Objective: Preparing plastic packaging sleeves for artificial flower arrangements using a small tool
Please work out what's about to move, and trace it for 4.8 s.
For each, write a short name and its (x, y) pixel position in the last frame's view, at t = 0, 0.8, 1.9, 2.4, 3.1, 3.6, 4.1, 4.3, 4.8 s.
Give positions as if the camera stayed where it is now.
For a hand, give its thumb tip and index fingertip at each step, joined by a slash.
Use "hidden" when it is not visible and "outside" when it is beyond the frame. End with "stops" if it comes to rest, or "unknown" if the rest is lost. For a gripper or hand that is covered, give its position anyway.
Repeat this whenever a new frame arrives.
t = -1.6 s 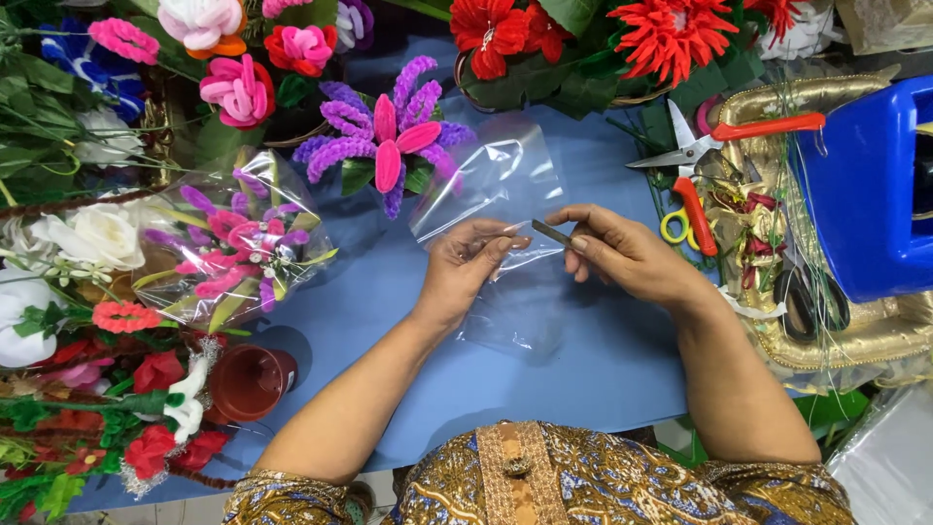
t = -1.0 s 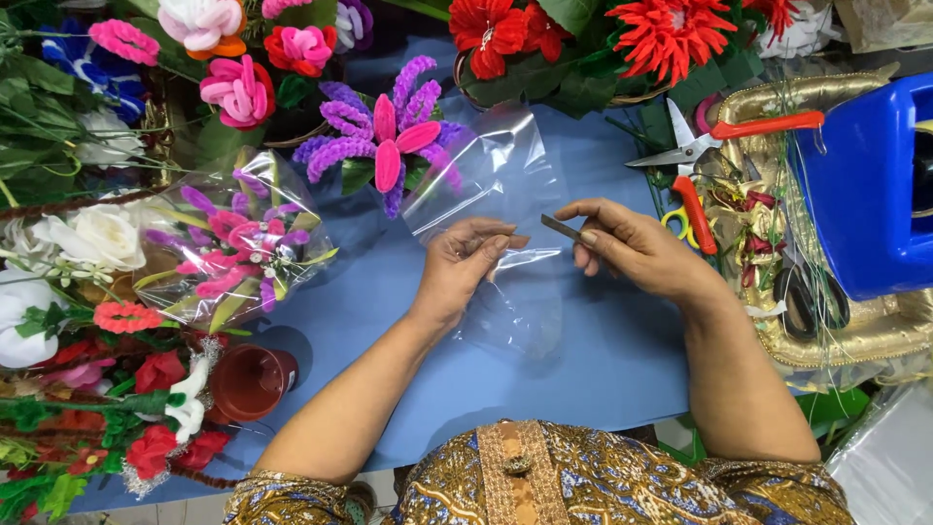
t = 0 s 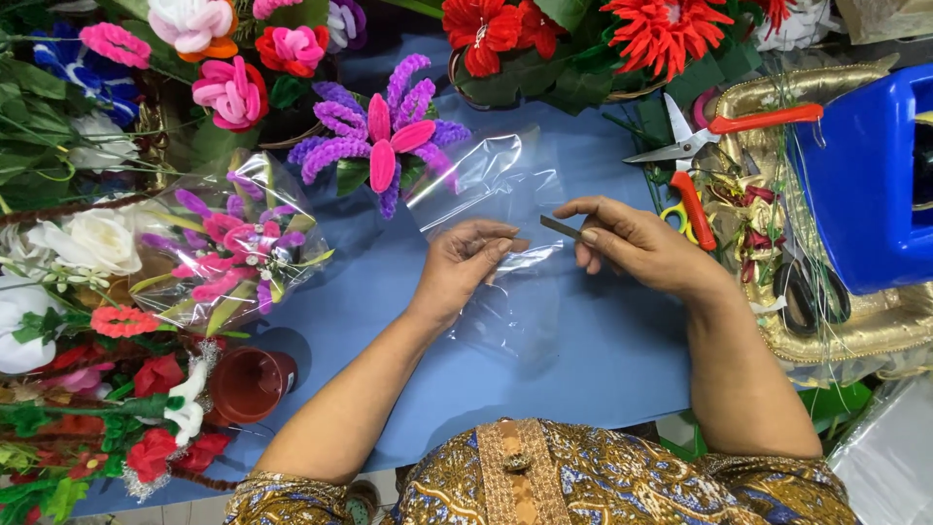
left hand: (511, 242)/(515, 228) (499, 232)/(506, 218) (515, 249)/(515, 211) (518, 255)/(522, 217) (522, 256)/(527, 219) (518, 255)/(522, 218) (487, 216)/(507, 218) (494, 221)/(510, 221) (517, 247)/(515, 216)
right hand: (589, 233)/(560, 215) (586, 235)/(559, 221) (580, 234)/(555, 224) (574, 236)/(547, 219) (577, 236)/(549, 218) (585, 233)/(556, 213) (579, 238)/(550, 219) (573, 236)/(552, 223) (570, 235)/(555, 231)

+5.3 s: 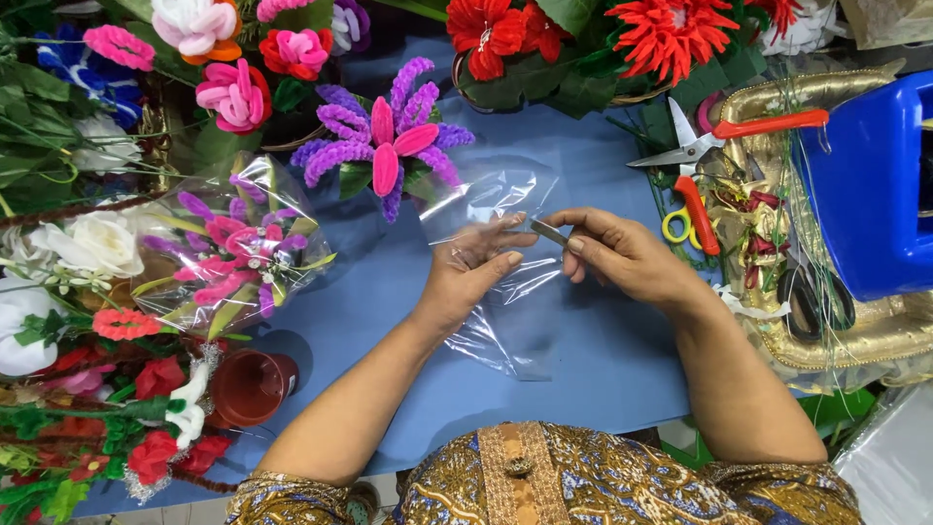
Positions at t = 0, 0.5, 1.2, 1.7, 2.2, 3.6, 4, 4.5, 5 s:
clear plastic sleeve: (497, 265) (495, 262) (493, 264) (494, 271) (493, 263) (495, 270) (510, 261) (516, 251) (511, 259)
small red-handled craft knife: (569, 242) (572, 241) (569, 244) (565, 248) (569, 252) (572, 246) (581, 235) (597, 227) (589, 228)
left hand: (521, 255)/(520, 211) (518, 254)/(519, 205) (510, 243)/(518, 209) (517, 256)/(520, 212) (499, 233)/(522, 219) (503, 239)/(517, 221) (489, 244)/(508, 212) (484, 230)/(496, 195) (465, 216)/(480, 188)
right hand: (574, 243)/(550, 226) (578, 240)/(553, 222) (574, 242)/(555, 231) (568, 248)/(545, 227) (569, 246)/(548, 229) (575, 244)/(551, 225) (589, 236)/(565, 214) (607, 232)/(581, 207) (597, 230)/(573, 210)

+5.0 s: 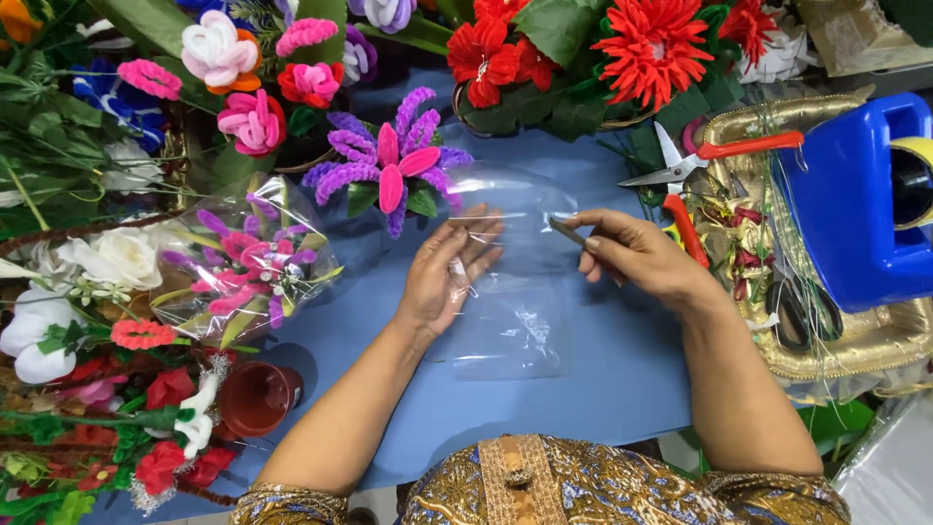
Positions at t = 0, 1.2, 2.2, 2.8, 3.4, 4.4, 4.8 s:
clear plastic sleeve: (510, 271) (517, 295) (515, 293) (509, 294) (512, 291) (512, 298) (507, 290)
small red-handled craft knife: (583, 242) (585, 259) (557, 258) (558, 253) (558, 258) (562, 262) (574, 255)
left hand: (466, 231)/(480, 205) (498, 250)/(511, 209) (514, 250)/(507, 231) (518, 255)/(509, 234) (518, 260)/(512, 236) (522, 273)/(521, 243) (517, 269)/(518, 239)
right hand: (591, 244)/(568, 225) (591, 260)/(567, 243) (565, 257)/(543, 257) (568, 260)/(545, 241) (567, 262)/(544, 243) (571, 264)/(548, 238) (583, 259)/(559, 235)

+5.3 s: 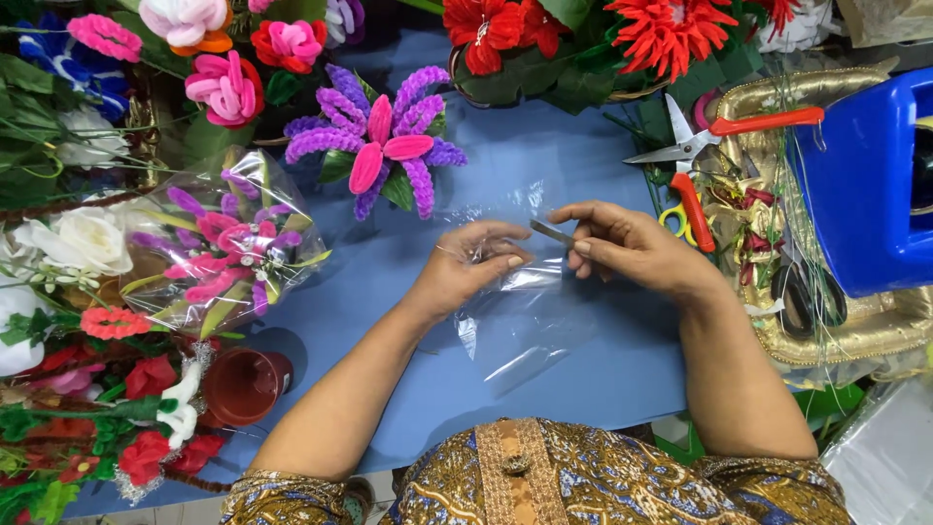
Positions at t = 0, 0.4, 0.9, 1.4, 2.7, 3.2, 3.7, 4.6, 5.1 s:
left hand: (523, 264)/(526, 230) (519, 249)/(524, 225) (513, 252)/(521, 229) (511, 250)/(525, 233) (466, 228)/(491, 192) (463, 219)/(482, 180) (472, 224)/(485, 184) (512, 240)/(506, 229) (505, 233)/(506, 230)
right hand: (580, 247)/(554, 218) (577, 249)/(554, 221) (582, 246)/(561, 218) (584, 244)/(559, 214) (587, 244)/(558, 215) (586, 238)/(558, 205) (582, 239)/(557, 213) (571, 244)/(549, 232) (564, 251)/(542, 242)

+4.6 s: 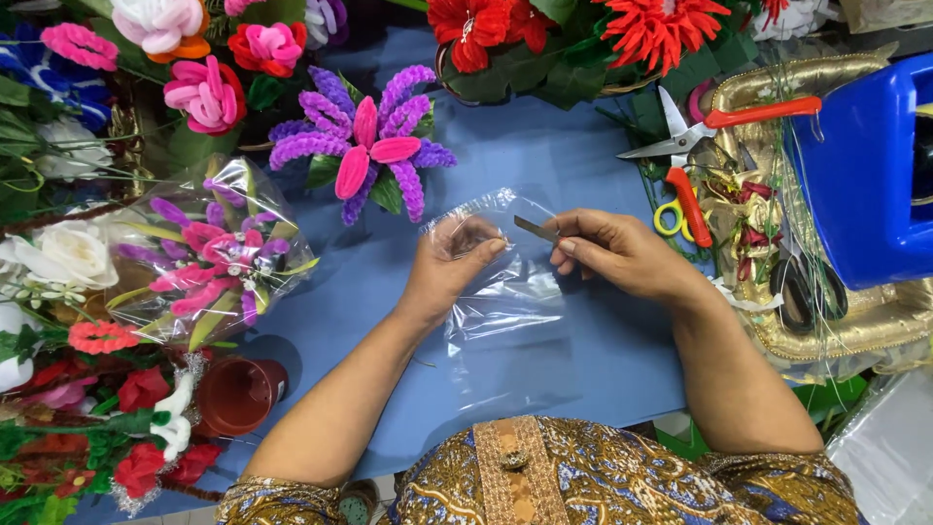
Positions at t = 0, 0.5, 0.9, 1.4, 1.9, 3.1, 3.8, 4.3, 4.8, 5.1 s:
clear plastic sleeve: (507, 299) (506, 300) (522, 290) (511, 271) (508, 287) (505, 300) (509, 294) stops
small red-handled craft knife: (555, 238) (549, 247) (572, 223) (591, 213) (576, 219) (562, 233) (566, 224) (565, 222) (567, 220) (564, 214)
left hand: (505, 243)/(499, 231) (498, 236)/(498, 232) (501, 250)/(499, 225) (470, 224)/(472, 209) (497, 245)/(487, 208) (489, 230)/(482, 197) (522, 265)/(496, 223) (538, 303)/(542, 249) (528, 288)/(518, 230) (529, 287)/(524, 224)
right hand: (565, 245)/(542, 233) (558, 253)/(535, 244) (582, 231)/(564, 222) (595, 219)/(580, 210) (585, 225)/(569, 220) (569, 243)/(553, 238) (569, 226)/(554, 208) (570, 225)/(559, 203) (578, 231)/(565, 207) (577, 226)/(569, 205)

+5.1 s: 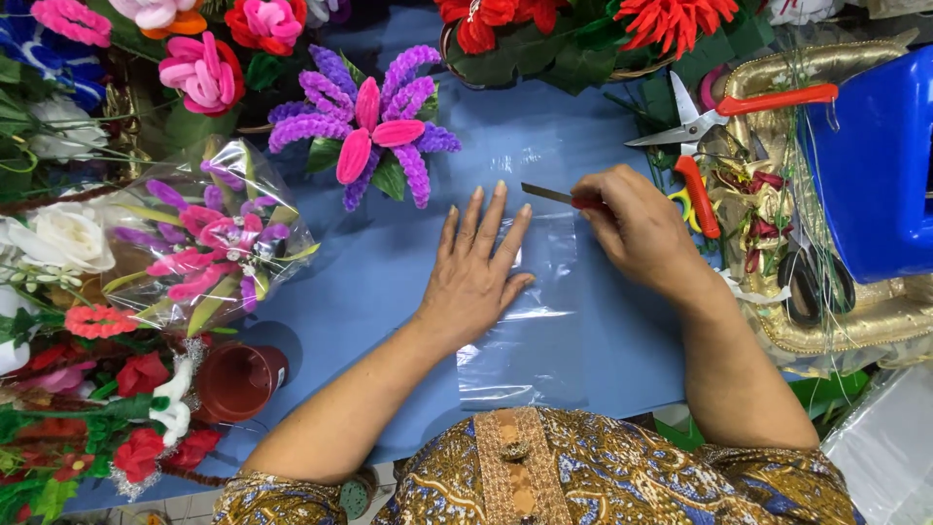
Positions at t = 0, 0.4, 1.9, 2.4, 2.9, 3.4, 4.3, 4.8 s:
clear plastic sleeve: (516, 287) (513, 288) (503, 288) (482, 292) (479, 294) (477, 292) (467, 293) (481, 272)
small red-handled craft knife: (570, 200) (565, 214) (557, 204) (560, 219) (553, 220) (554, 218) (561, 222) (576, 192)
left hand: (533, 274)/(528, 210) (531, 286)/(531, 231) (535, 298)/(544, 234) (519, 310)/(533, 244) (534, 305)/(540, 228) (533, 307)/(540, 230) (522, 319)/(546, 245) (512, 306)/(525, 249)
right hand: (583, 213)/(576, 191) (583, 228)/(575, 209) (579, 220)/(571, 204) (580, 233)/(575, 216) (568, 237)/(564, 219) (570, 236)/(567, 217) (582, 233)/(548, 198) (595, 218)/(563, 191)

